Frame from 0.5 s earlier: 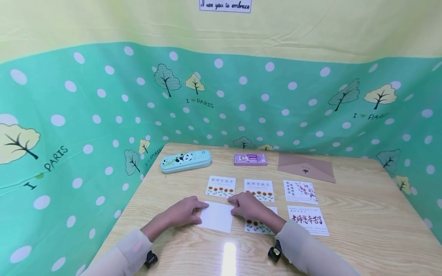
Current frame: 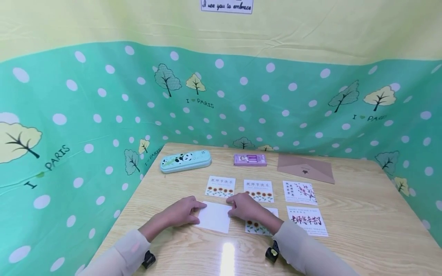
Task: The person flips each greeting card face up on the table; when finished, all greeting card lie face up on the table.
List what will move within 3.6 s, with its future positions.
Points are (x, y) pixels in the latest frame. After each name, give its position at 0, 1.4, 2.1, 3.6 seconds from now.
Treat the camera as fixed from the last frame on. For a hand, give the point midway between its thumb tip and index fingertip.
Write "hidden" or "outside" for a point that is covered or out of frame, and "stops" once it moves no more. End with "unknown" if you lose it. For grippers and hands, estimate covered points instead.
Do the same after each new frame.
white greeting card with pink flowers: (213, 217) (213, 216) (215, 208) (216, 214)
left hand: (200, 216) (198, 215) (198, 206) (203, 210)

